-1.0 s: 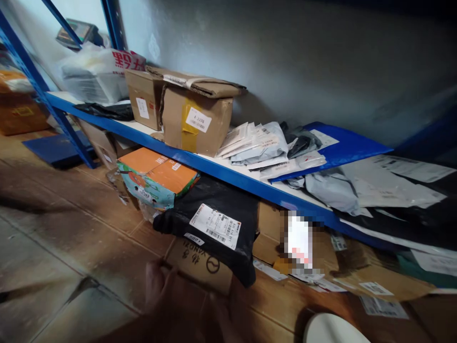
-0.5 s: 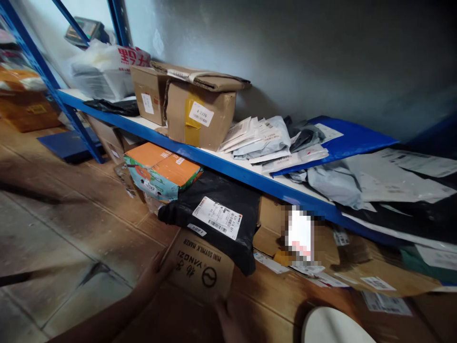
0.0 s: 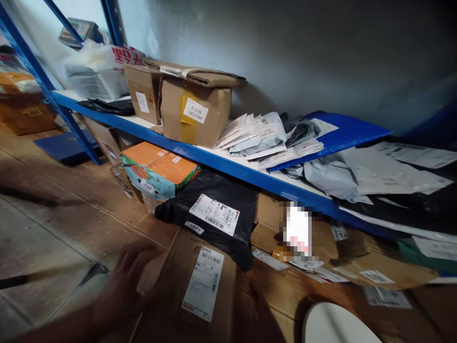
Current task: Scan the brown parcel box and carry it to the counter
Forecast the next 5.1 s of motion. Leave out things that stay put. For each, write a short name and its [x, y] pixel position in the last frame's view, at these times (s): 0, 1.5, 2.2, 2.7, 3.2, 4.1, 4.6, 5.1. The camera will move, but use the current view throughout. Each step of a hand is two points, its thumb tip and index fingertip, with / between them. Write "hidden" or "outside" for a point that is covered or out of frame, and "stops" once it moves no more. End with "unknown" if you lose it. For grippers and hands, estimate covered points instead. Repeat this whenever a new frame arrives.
brown cardboard parcel box: [191, 291] [191, 312] [185, 329] stops
smartphone with lit screen: [298, 231] hidden hidden [244, 337] [236, 332] [236, 339] stops
left hand: [165, 275]/[171, 246] [189, 246]/[195, 238] [171, 303]/[192, 283] [174, 300]/[191, 286] [174, 299]/[194, 286] [175, 303]/[197, 288] [178, 301]/[198, 289] [176, 302]/[200, 289]

